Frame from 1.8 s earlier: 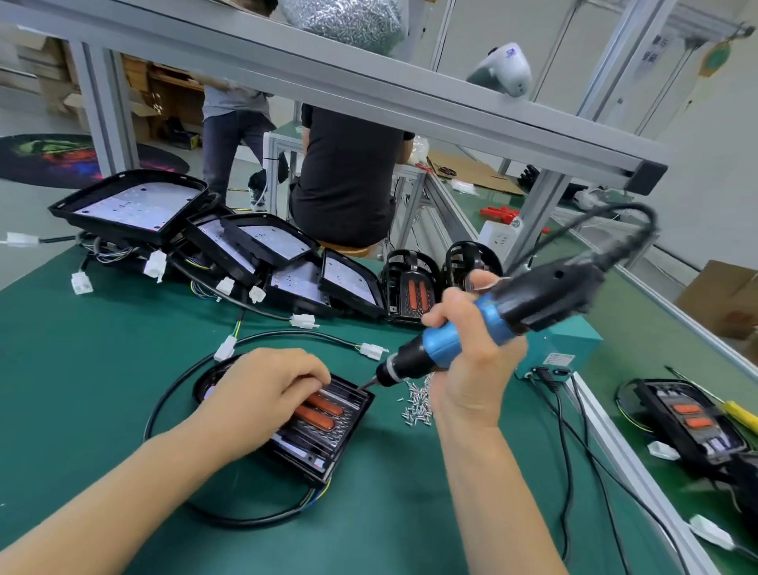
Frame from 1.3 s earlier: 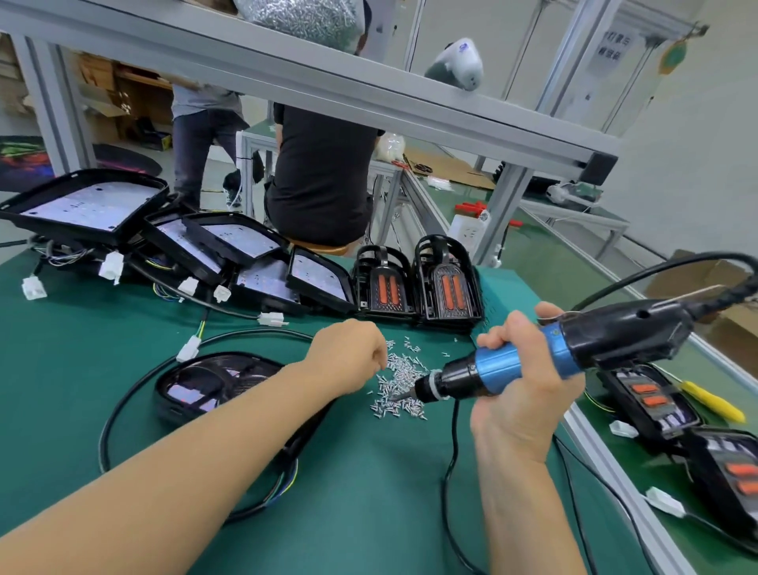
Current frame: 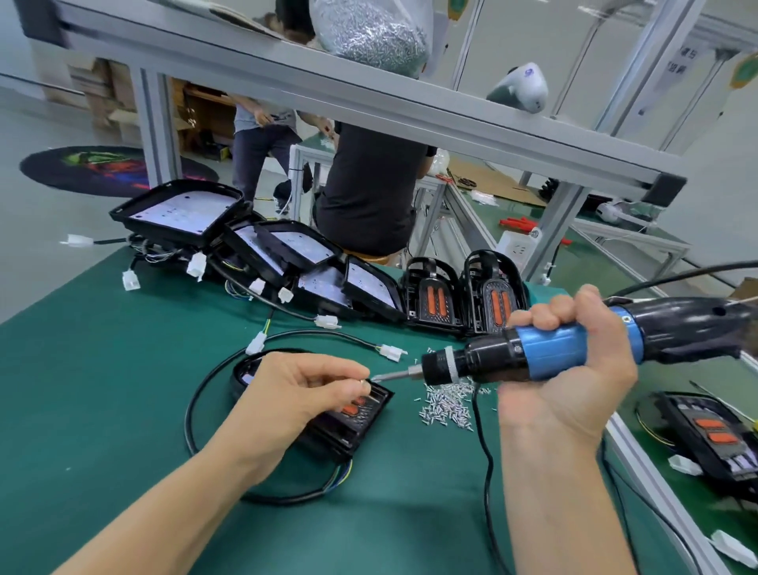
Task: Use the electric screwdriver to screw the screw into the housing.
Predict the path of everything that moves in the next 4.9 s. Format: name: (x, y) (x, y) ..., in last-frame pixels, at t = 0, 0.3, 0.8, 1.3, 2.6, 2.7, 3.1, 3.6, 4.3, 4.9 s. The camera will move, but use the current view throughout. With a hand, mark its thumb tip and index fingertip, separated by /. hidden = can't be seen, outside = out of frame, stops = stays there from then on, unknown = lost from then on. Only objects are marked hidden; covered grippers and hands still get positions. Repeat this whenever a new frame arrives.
blue and black electric screwdriver: (592, 341) (568, 328) (552, 327) (492, 346) (534, 361) (570, 374) (627, 404) (638, 416) (644, 402) (623, 373)
small silver screw: (368, 379) (347, 381) (333, 384) (331, 431) hidden hidden hidden hidden hidden hidden
left hand: (366, 393)/(372, 377) (348, 392)/(360, 380) (333, 397)/(342, 381) (304, 406)/(312, 402) (316, 392)/(323, 402) (336, 381)/(344, 389) (429, 359)/(431, 368) (407, 382)/(417, 390) (402, 373)/(411, 387) (419, 369)/(417, 382)
right hand: (564, 292)/(581, 297) (539, 286)/(556, 282) (517, 286)/(533, 279) (438, 331)/(461, 307) (480, 332)/(503, 303) (523, 338)/(548, 317) (580, 368)/(608, 355) (591, 379)/(617, 368) (593, 365)/(621, 358) (580, 334)/(606, 334)

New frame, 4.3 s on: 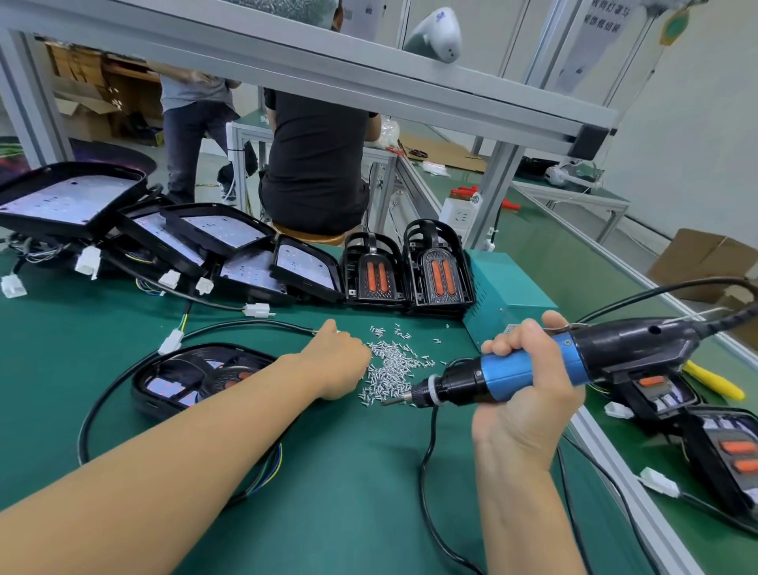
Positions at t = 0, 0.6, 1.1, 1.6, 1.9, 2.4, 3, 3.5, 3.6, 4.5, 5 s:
blue and black electric screwdriver: (561, 359) (536, 332) (451, 296) (284, 259) (220, 268) (165, 283) (182, 290) (155, 298) (137, 302) (526, 320) (558, 384)
black housing with orange strips and cable: (219, 389) (219, 389) (219, 389) (219, 389) (219, 389) (208, 403) (220, 417) (218, 422) (219, 422) (234, 403) (229, 396)
small silver screw: hidden hidden (291, 362) (156, 360) (136, 387) (115, 400) hidden hidden hidden hidden hidden
left hand: (339, 356)/(348, 369) (348, 350)/(345, 364) (290, 349)/(284, 366) (155, 335)/(154, 354) (118, 352)/(121, 367) (141, 357)/(137, 374) (152, 373)/(159, 381) (145, 383)/(140, 405) (145, 383)/(142, 405) (156, 382)/(164, 371) (145, 388)/(148, 368)
right hand: (513, 327)/(540, 317) (497, 296)/(524, 294) (428, 263)/(455, 254) (293, 234)/(322, 224) (231, 249)/(262, 235) (203, 266)/(216, 249) (196, 277)/(222, 258) (177, 285)/(194, 273) (166, 285)/(178, 281) (495, 286)/(523, 280) (520, 349)/(538, 370)

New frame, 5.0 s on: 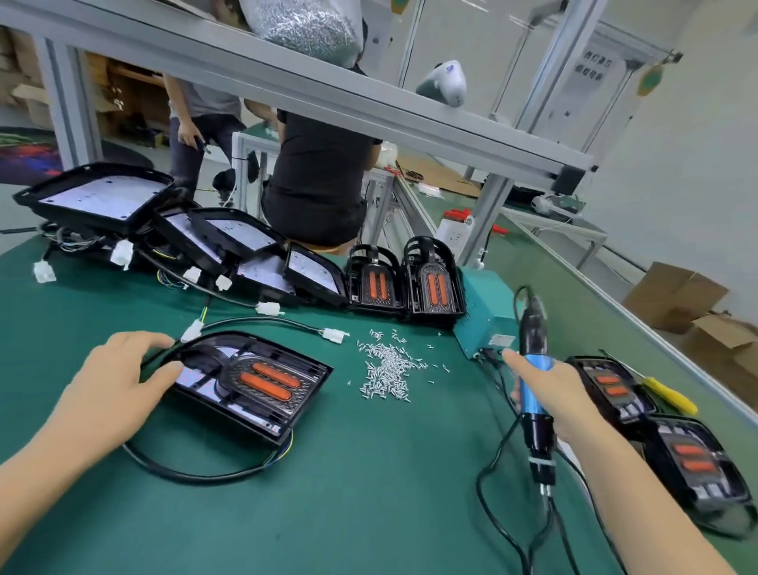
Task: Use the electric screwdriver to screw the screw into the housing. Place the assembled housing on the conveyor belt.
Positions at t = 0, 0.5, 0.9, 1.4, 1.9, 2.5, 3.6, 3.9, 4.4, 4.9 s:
blue and black electric screwdriver: (535, 382) (493, 387) (496, 397) (489, 394) stops
black housing with orange strips and cable: (246, 382) (252, 380) (252, 380) (252, 380) (244, 381) (304, 333) (326, 282) (280, 270) (283, 285) (275, 262)
left hand: (172, 370)/(175, 352) (180, 363)/(149, 349) (147, 391)/(129, 357) (146, 367)/(132, 368) (129, 361)/(130, 366) (185, 313)/(206, 286) (372, 305)/(351, 273) (271, 275)/(272, 242) (265, 295)/(285, 263) (245, 263)/(269, 239)
right hand: (504, 354)/(519, 373) (465, 372)/(496, 386) (477, 374)/(496, 386) (311, 373)/(335, 326) (221, 458)/(245, 353) (310, 379)/(301, 334) (285, 349)/(336, 277) (362, 306)/(376, 260) (339, 267)/(376, 205) (357, 278)/(342, 278)

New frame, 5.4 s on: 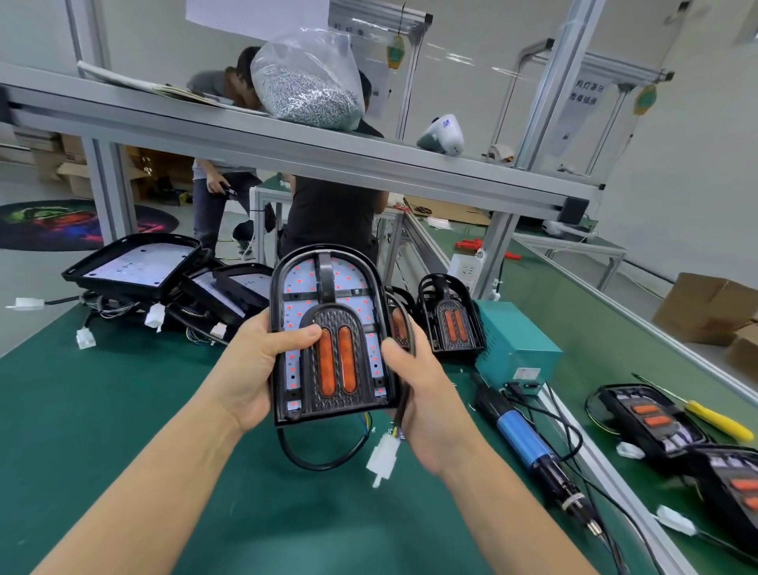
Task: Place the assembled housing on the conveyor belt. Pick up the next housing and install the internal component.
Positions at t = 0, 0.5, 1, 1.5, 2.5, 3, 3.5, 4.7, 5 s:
black housing with orange strips and cable: (333, 336) (380, 364) (504, 364) (653, 362) (644, 395) (634, 393) stops
left hand: (320, 336)/(328, 313) (377, 354)/(379, 340) (468, 375)/(482, 380) (611, 360)/(626, 374) (591, 429)/(612, 388) (586, 421)/(607, 389) (544, 414)/(564, 380) (264, 411)/(286, 347) (214, 350)/(233, 301)
right hand: (377, 342)/(374, 309) (416, 374)/(442, 335) (538, 384)/(561, 362) (696, 380)/(715, 372) (702, 407)/(701, 414) (696, 388)/(686, 404) (593, 358)/(612, 350) (304, 387)/(327, 359) (290, 407)/(304, 376)

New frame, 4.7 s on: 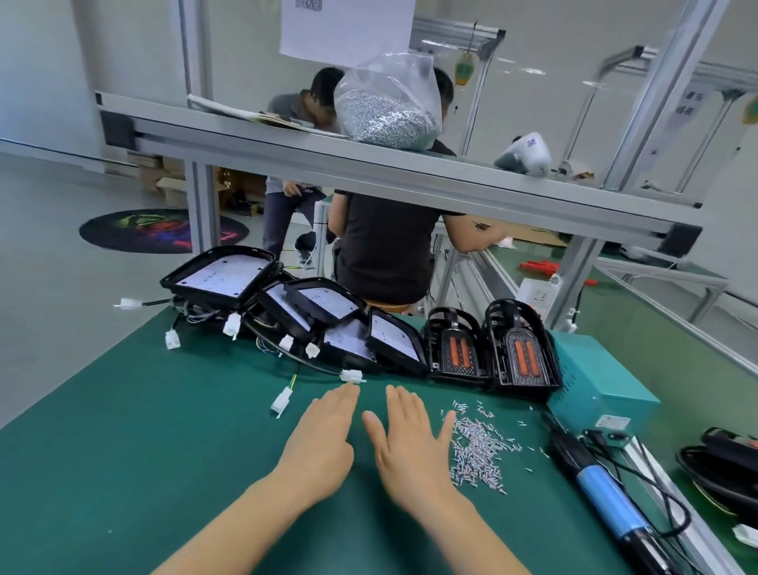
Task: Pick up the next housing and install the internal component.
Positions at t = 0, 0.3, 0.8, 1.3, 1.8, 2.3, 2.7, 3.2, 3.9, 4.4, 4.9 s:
black housing with white LED board and cable: (221, 275) (221, 275) (221, 277) (211, 268) (211, 297) (286, 398) (330, 422) (348, 454) (347, 455) (345, 454) (341, 453)
black insert with two orange strips: (523, 350) (523, 350) (523, 350) (523, 350) (523, 350) (523, 350) (523, 350) (523, 350) (520, 345) (441, 342) (345, 447)
left hand: (328, 432)/(352, 367) (284, 364)/(305, 317) (200, 312)/(217, 291) (178, 300)/(190, 297) (177, 361)/(212, 352) (273, 452)/(303, 455) (249, 470)/(265, 384) (327, 422)/(329, 421) (316, 407)/(330, 416) (294, 380)/(321, 404) (290, 381)/(333, 399)
right hand: (368, 411)/(390, 383) (352, 429)/(366, 398) (341, 431)/(352, 394) (337, 426)/(346, 390) (305, 407)/(318, 375) (310, 428)/(306, 421) (356, 438)/(347, 420) (378, 447)/(377, 460) (498, 367)/(506, 379) (433, 364)/(447, 388) (308, 506)/(326, 518)

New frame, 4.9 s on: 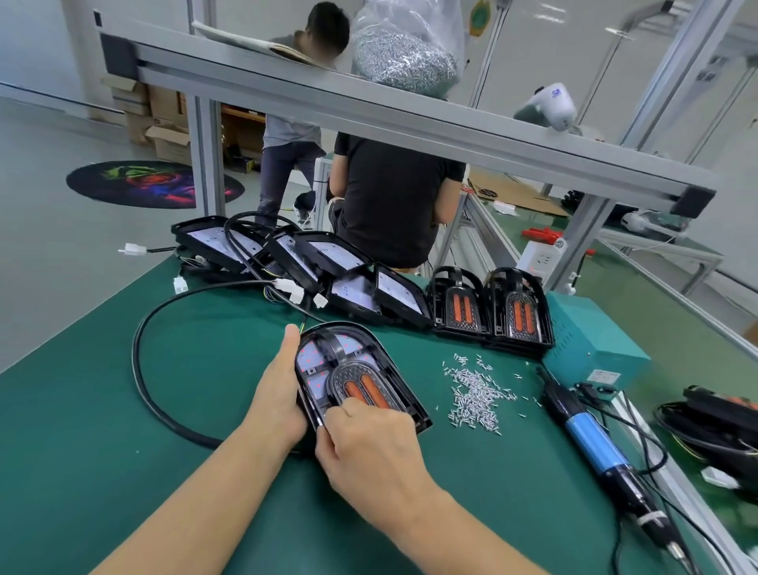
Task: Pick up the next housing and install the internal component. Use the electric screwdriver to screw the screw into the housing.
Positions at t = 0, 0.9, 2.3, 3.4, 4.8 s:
blue and black electric screwdriver: (591, 440) (591, 440) (564, 433) (582, 306) (570, 300)
black housing with white LED board and cable: (353, 389) (346, 406) (364, 392) stops
black insert with two orange strips: (358, 383) (350, 402) (373, 387) stops
left hand: (302, 325)/(342, 344) (291, 381)/(292, 348) (430, 385)/(440, 388) (390, 354)/(392, 344) (338, 310)/(327, 294)
right hand: (321, 435)/(340, 444) (490, 425)/(484, 411) (552, 449)/(566, 424) (548, 271)/(570, 270) (531, 264)/(555, 261)

